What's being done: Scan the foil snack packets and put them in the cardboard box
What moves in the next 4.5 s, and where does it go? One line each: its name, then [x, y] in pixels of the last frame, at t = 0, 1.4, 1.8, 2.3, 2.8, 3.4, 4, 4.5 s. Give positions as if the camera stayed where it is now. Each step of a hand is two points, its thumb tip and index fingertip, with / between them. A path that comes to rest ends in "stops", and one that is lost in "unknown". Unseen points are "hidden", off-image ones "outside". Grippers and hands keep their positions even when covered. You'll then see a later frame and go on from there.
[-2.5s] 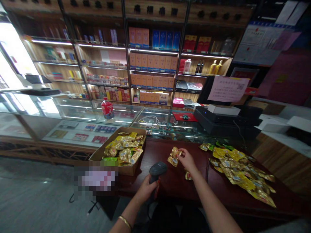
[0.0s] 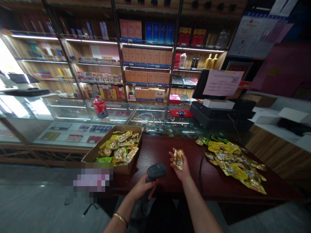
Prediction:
black handheld barcode scanner: [156, 172] [148, 165] [150, 164] [152, 164] [153, 166] [156, 170] stops
gold foil snack packet: [201, 141] [201, 141] [200, 141] [191, 147] [183, 156] [177, 155] [174, 157] [173, 157]
left hand: [158, 182]/[157, 183] [152, 171]/[153, 171] [153, 172]/[153, 172] [153, 172]/[153, 172] [156, 175]/[155, 176] [158, 179]/[157, 183] stops
right hand: [181, 152]/[174, 150] [165, 139]/[164, 138] [196, 144]/[200, 142] [184, 154]/[186, 153] [184, 160]/[187, 153] [178, 162]/[178, 154] stops

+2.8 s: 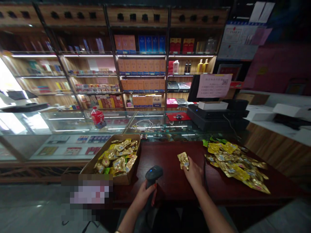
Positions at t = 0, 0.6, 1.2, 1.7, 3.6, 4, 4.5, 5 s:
black handheld barcode scanner: [154, 174] [156, 178] [158, 179] [157, 178] [154, 175] stops
gold foil snack packet: [183, 161] [176, 160] [173, 163] [173, 163] hidden hidden hidden hidden
yellow foil snack packet: hidden hidden hidden hidden hidden [195, 162] [192, 161] [178, 165]
left hand: [156, 183]/[156, 184] [159, 188]/[158, 192] [161, 189]/[159, 192] [160, 189]/[159, 191] [156, 183]/[155, 183] [156, 181]/[155, 182] [156, 182]/[156, 181] [158, 184]/[157, 184]
right hand: [185, 166]/[187, 158] [179, 168]/[179, 160] [179, 170]/[178, 162] [179, 169]/[178, 161] [206, 156]/[212, 156] [203, 156]/[203, 153] [194, 166]/[191, 158] [178, 167]/[180, 158]

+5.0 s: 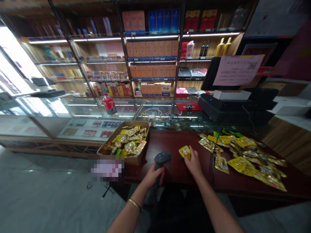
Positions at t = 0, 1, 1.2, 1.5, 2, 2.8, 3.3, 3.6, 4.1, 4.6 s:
black handheld barcode scanner: [162, 159] [164, 162] [164, 161] [163, 158] [158, 159] [161, 156] [161, 158] [167, 163] stops
gold foil snack packet: [222, 164] [222, 164] [222, 164] [222, 164] [222, 164] [229, 165] [197, 150] [185, 153] stops
left hand: [165, 167]/[164, 167] [169, 172]/[167, 174] [169, 170]/[167, 172] [166, 166]/[165, 164] [164, 165]/[162, 167] [165, 164]/[163, 166] [165, 166]/[165, 166] [171, 173]/[168, 174] [171, 174]/[167, 180] [170, 173]/[167, 176]
right hand: [185, 154]/[187, 146] [185, 156]/[187, 151] [185, 156]/[188, 151] [186, 148]/[188, 145] [147, 132]/[148, 128] [229, 166]/[238, 162] [196, 151]/[199, 146] [186, 151]/[188, 144] stops

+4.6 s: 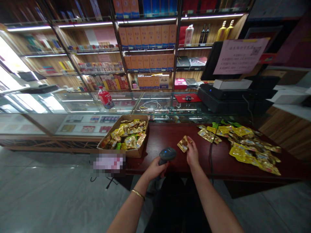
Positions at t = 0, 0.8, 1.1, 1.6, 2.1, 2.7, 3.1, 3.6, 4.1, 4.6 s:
black handheld barcode scanner: [167, 155] [170, 156] [169, 155] [168, 153] [162, 153] [164, 150] [165, 151] [163, 152] [162, 152] [164, 151]
gold foil snack packet: [183, 144] [181, 147] [180, 147] [181, 147] [148, 125] hidden hidden hidden hidden hidden
gold foil snack packet: [205, 133] [205, 133] [205, 133] [205, 133] [205, 133] [202, 132] [182, 144] [186, 141] [185, 143] [181, 144]
left hand: [171, 164]/[168, 166] [172, 164]/[169, 165] [172, 164]/[169, 166] [170, 161]/[167, 161] [168, 159]/[165, 158] [166, 156]/[164, 157] [168, 158]/[166, 158] [166, 160]/[165, 162] [165, 159]/[164, 162] [167, 160]/[165, 162]
right hand: [187, 142]/[188, 137] [185, 143]/[184, 138] [183, 144]/[182, 139] [184, 143]/[183, 139] [152, 119]/[151, 119] [199, 134]/[203, 129] [184, 147]/[184, 140] [186, 145]/[188, 142] [185, 147]/[187, 142] [181, 148]/[183, 144]

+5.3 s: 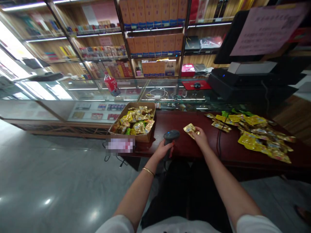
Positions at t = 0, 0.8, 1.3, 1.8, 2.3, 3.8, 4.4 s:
gold foil snack packet: [222, 126] [225, 128] [192, 133] [187, 129] [184, 131] hidden hidden
gold foil snack packet: [210, 116] [210, 116] [210, 116] [210, 116] [210, 116] [210, 116] [194, 125]
right hand: [190, 131]/[192, 127] [205, 121]/[215, 118] [191, 136]/[189, 130] [184, 135]/[189, 129] [182, 136]/[187, 128] [189, 113]/[192, 109] [197, 127]/[195, 126]

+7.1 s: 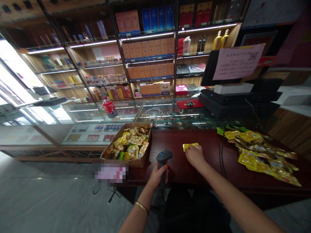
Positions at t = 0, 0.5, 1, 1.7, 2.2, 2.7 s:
black handheld barcode scanner: [164, 157] [165, 158] [170, 162] [170, 162] [170, 162] [167, 159]
yellow foil snack packet: [190, 147] [191, 147] [190, 148] [196, 142] [195, 143] hidden
left hand: [168, 163]/[166, 164] [169, 166]/[169, 165] [173, 172]/[172, 172] [173, 172]/[172, 172] [173, 172]/[172, 174] [171, 166]/[169, 166]
right hand: [188, 150]/[187, 149] [189, 151]/[194, 143] [189, 151]/[192, 143] [198, 147]/[194, 146] [197, 147]/[194, 147] unknown

